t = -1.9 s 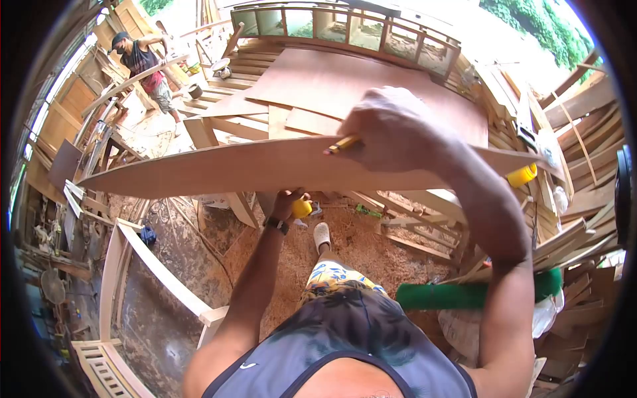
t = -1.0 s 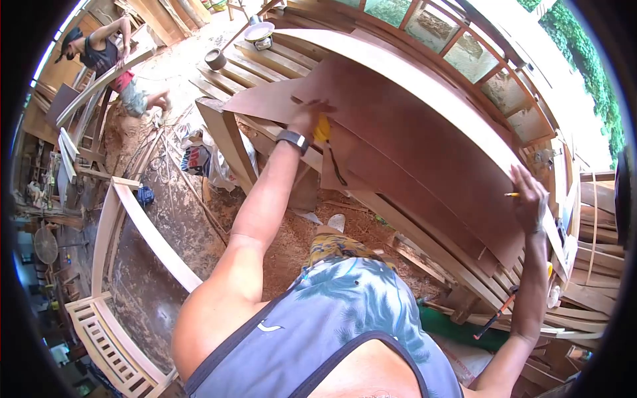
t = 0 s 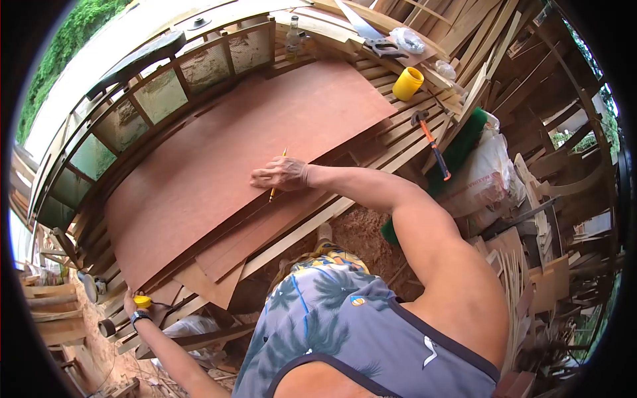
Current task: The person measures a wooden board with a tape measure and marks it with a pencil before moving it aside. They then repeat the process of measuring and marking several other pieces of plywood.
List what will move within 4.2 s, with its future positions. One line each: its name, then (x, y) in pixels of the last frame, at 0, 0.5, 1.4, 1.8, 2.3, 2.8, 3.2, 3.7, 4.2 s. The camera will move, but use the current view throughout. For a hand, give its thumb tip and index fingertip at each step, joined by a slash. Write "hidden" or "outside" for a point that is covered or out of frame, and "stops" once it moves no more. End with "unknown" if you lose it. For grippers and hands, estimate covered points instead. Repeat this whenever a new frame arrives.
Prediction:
large reddish plywood sheet with curved edge: (239, 159) (236, 164) (259, 175) (274, 169) (275, 166) (279, 164) (284, 162) (282, 163) (234, 191)
large rectangular reddish plywood sheet: (254, 214) (254, 214) (296, 223) (266, 218) stops
yellow tape measure: (142, 300) (146, 304) (156, 328) (153, 324) (150, 323) (153, 324) stops
yellow pencil: (278, 175) (305, 144) (412, 160) (415, 138) (410, 132) (416, 135) (413, 134) (413, 135) hidden
left hand: (127, 285)/(132, 286) (132, 286)/(136, 286) (147, 311)/(149, 311) (145, 302)/(147, 306) (147, 298)/(148, 306) (146, 297)/(149, 307) (148, 298)/(150, 305) (148, 298)/(150, 304) (147, 304)/(148, 309)
right hand: (270, 184)/(254, 182) (309, 148)/(310, 137) (400, 150)/(402, 149) (401, 137)/(404, 139) (396, 134)/(401, 134) (401, 138)/(404, 134) (401, 138)/(404, 133) (398, 136)/(402, 137) (399, 133)/(396, 133)

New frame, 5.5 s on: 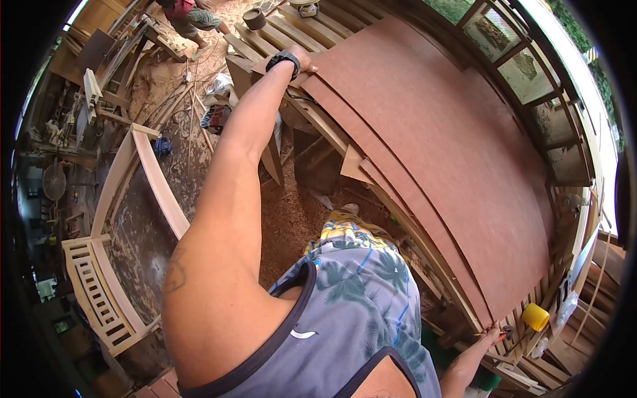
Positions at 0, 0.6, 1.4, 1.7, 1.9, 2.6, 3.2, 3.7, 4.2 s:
large reddish plywood sheet with curved edge: (443, 144) (443, 143) (444, 140) (444, 141) (445, 142) (448, 142) (449, 148) (458, 157) (481, 170)
yellow tape measure: hidden hidden hidden hidden hidden hidden hidden (453, 119) (460, 137)
left hand: (313, 72)/(302, 59) (316, 71)/(303, 63) (318, 71)/(302, 60) (317, 72)/(303, 61) (316, 70)/(303, 63) (316, 70)/(307, 61) (308, 79)/(309, 74) (469, 143)/(470, 139) (479, 241)/(500, 228)

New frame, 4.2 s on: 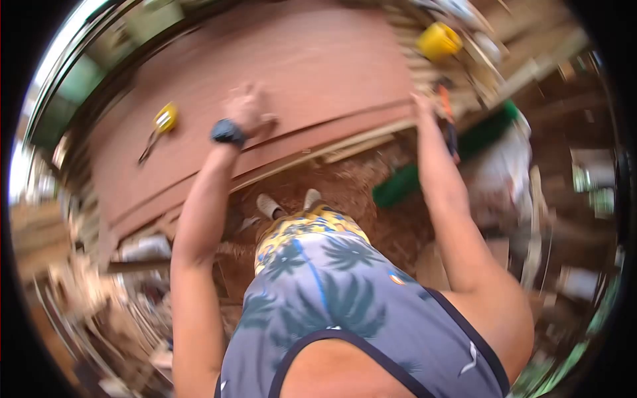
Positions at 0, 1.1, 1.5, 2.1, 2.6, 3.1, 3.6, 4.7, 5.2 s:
yellow pencil: hidden (433, 101) (431, 113) (364, 122) (241, 158) (236, 173) (256, 153) (133, 214) (111, 232)
left hand: (268, 114)/(263, 84) (341, 114)/(391, 102) (340, 113)/(390, 102) (335, 110)/(387, 101) (325, 114)/(349, 103) (208, 162)/(226, 143) (187, 164)/(206, 151) (123, 202)/(116, 198) (124, 204)/(118, 196)
right hand: (409, 93)/(414, 94) (426, 97)/(421, 104) (433, 105)/(426, 108) (365, 118)/(367, 117) (242, 157)/(246, 158) (234, 173)/(233, 168) (257, 153)/(253, 151) (130, 215)/(132, 211) (109, 233)/(110, 229)

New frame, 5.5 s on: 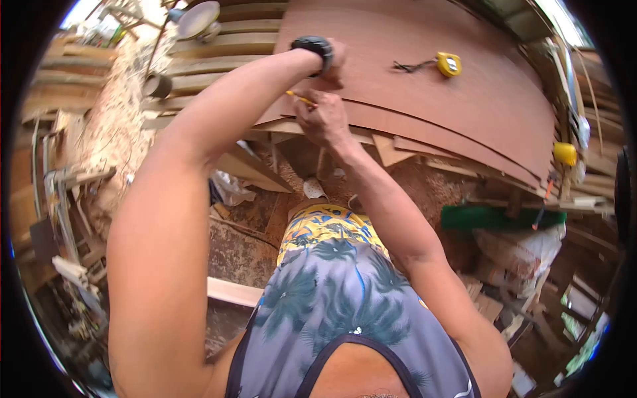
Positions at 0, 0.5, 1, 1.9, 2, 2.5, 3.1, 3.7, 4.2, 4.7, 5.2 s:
large reddish plywood sheet with curved edge: (428, 80) (428, 80) (428, 80) (428, 80) (430, 86) (436, 81) (439, 62) (441, 72) stops
large rectangular reddish plywood sheet: (413, 129) (413, 129) (413, 129) (413, 129) (413, 129) (413, 129) (413, 129) (430, 131) (424, 129) (424, 132) (434, 131)
yellow pencil: (303, 99) (455, 131) (445, 129) (545, 184) (546, 193) (531, 188) (534, 160) (535, 187) (515, 194) (517, 191) (522, 190)
left hand: (342, 84)/(326, 67) (343, 83)/(332, 70) (342, 83)/(331, 69) (329, 83)/(316, 75) (325, 85)/(309, 80) (337, 74)/(319, 99) (327, 47)/(326, 54) (307, 71)/(294, 70) (277, 92)/(270, 99) (299, 110)/(285, 114) (433, 141)/(432, 155)
right hand: (300, 100)/(297, 96) (460, 130)/(452, 126) (450, 131)/(441, 129) (547, 180)/(541, 183) (551, 183)/(544, 187) (540, 176)/(537, 176) (537, 145)/(538, 153) (539, 172)/(537, 175) (521, 181)/(516, 178) (524, 175)/(519, 175) (528, 174)/(525, 173)

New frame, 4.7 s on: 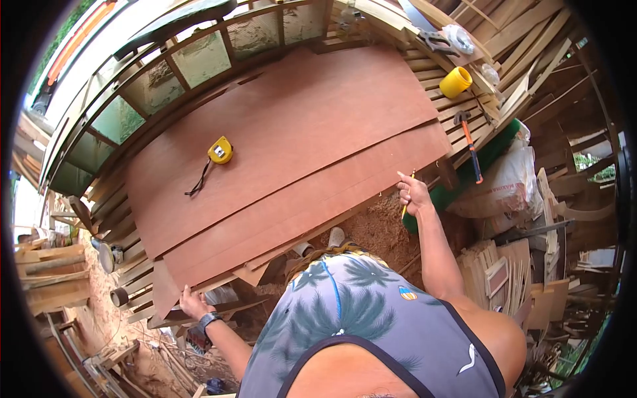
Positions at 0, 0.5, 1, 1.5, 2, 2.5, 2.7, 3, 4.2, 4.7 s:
large reddish plywood sheet with curved edge: (279, 144) (279, 144) (285, 132) (283, 126) (254, 101) (275, 103) (267, 113) (270, 107) (256, 94) (242, 93)
large rectangular reddish plywood sheet: (304, 204) (310, 198) (305, 189) (305, 174) (298, 108) (303, 130) (286, 151) (290, 150) (271, 112) (250, 125)
narrow reddish plywood strip: (289, 246) (289, 246) (289, 246) (289, 246) (289, 246) (289, 246) (322, 191) (320, 170) (270, 111) (267, 123)
small rectangular reddish plywood panel: hidden hidden hidden (404, 178) (404, 178) (404, 178) (404, 178) (404, 178) (338, 176) (304, 197)
yellow pencil: (407, 195) (410, 191) (407, 176) (401, 163) (410, 174) (386, 218) (378, 221) (348, 207) (340, 241) (319, 240)
left hand: (185, 285)/(185, 287) (265, 251)/(281, 254) (266, 223)/(279, 215) (250, 202)/(260, 193) (211, 161)/(222, 151) (220, 169)/(232, 162) (229, 173)/(240, 168) (240, 172)/(256, 168) (215, 150)/(226, 145) (212, 153)/(229, 141)
right hand: (403, 174)/(400, 177) (405, 170)/(403, 171) (402, 158)/(407, 162) (394, 145)/(399, 148) (406, 150)/(405, 153) (378, 194)/(380, 198) (373, 191)/(370, 193) (347, 169)/(340, 168) (319, 208)/(317, 215) (299, 205)/(296, 209)

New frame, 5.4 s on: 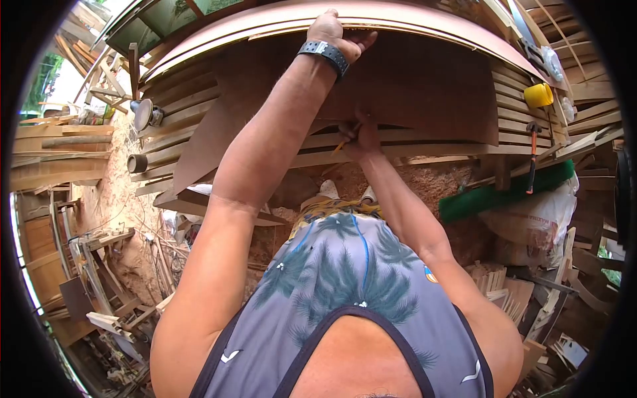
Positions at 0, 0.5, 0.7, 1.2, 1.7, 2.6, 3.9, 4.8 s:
large reddish plywood sheet with curved edge: (348, 12) (242, 24) (251, 26) (384, 10) (389, 16) (416, 65) (397, 110) (397, 110)
large rectangular reddish plywood sheet: (353, 23) (250, 27) (259, 28) (379, 22) (384, 34) (402, 92) (376, 127) (376, 127)
narrow reddish plywood strip: (373, 29) (277, 28) (282, 30) (398, 30) (401, 41) (430, 110) (399, 172) hidden
small rectangular reddish plywood panel: (403, 90) (414, 101) (420, 97) (449, 88) (450, 98) (448, 201) (413, 296) (438, 309)
angular tan plywood offcut: (219, 134) (220, 120) (221, 110) (224, 112) (222, 124) (319, 269) (292, 297) (340, 289)
yellow pencil: (345, 140) (329, 138) (330, 132) (335, 120) (337, 132) (391, 265) (375, 334) (390, 332)
left hand: (333, 7)/(350, 6) (329, 4)/(344, 6) (326, 4)/(339, 15) (326, 12)/(339, 17) (328, 21)/(340, 26) (338, 80)/(344, 94) (273, 298)/(268, 287) (324, 269)/(318, 263)
right hand: (357, 107)/(353, 106) (349, 103)/(343, 104) (348, 99)/(343, 103) (351, 89)/(346, 85) (349, 94)/(349, 90) (392, 240)/(388, 239) (377, 319)/(376, 321) (401, 317)/(402, 315)

